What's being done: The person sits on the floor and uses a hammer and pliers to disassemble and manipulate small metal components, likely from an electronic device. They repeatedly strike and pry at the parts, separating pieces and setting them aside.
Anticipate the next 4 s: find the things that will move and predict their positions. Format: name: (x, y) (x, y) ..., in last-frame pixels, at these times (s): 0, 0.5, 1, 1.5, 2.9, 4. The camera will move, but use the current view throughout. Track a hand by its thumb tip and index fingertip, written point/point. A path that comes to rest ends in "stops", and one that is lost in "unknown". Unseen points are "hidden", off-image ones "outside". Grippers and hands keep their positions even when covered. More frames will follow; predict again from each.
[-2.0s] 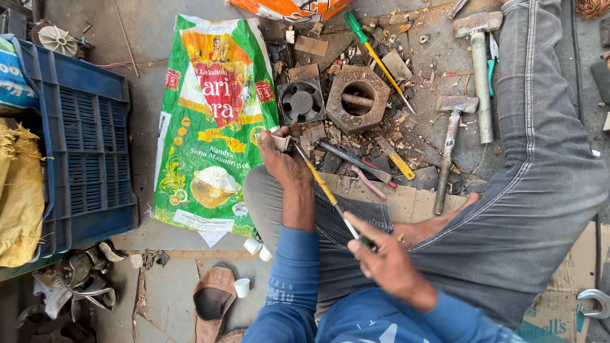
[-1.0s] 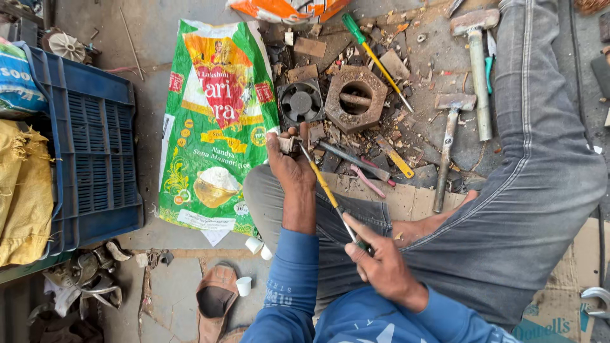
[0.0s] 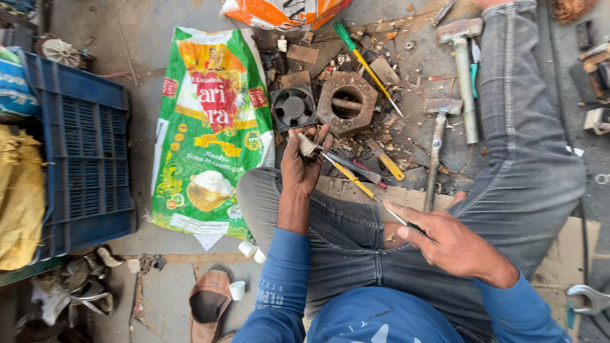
long screwdriver with yellow shaft and dark green handle: (370, 194) (386, 190) (351, 190) (343, 202) (368, 196) (354, 185)
small square transformer coil component: (308, 147) (327, 153) (312, 149) stops
left hand: (290, 132)/(304, 133) (309, 138)/(319, 141) (294, 138)/(302, 139) (294, 145)/(302, 144) (294, 136)/(300, 140) (299, 136)/(301, 139)
right hand: (401, 230)/(384, 198) (416, 223)/(404, 200) (377, 227)/(368, 198) (354, 226)/(349, 200) (382, 209)/(368, 188) (380, 210)/(362, 185)

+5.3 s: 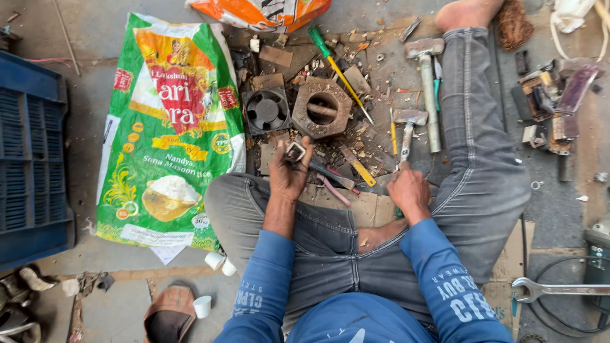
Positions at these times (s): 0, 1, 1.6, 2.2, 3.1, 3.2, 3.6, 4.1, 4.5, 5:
small square transformer coil component: (295, 152) (307, 144) (311, 144) (310, 145) (305, 145) (306, 145) (305, 146) (323, 151) (345, 166) (404, 151)
left hand: (279, 141)/(288, 144) (288, 144)/(306, 139) (294, 145)/(310, 138) (291, 146)/(308, 138) (285, 146)/(302, 139) (286, 146)/(300, 138) (284, 144)/(300, 136) (309, 145)/(322, 139) (330, 152)/(355, 157) (327, 158)/(332, 157)
right hand: (394, 173)/(401, 170) (307, 156)/(313, 155) (306, 159)/(307, 154) (309, 161)/(307, 154) (343, 162)/(341, 155) (345, 162)/(345, 155) (342, 185)/(348, 173) (328, 187)/(339, 143) (351, 173)/(352, 151) (398, 157)/(405, 140)

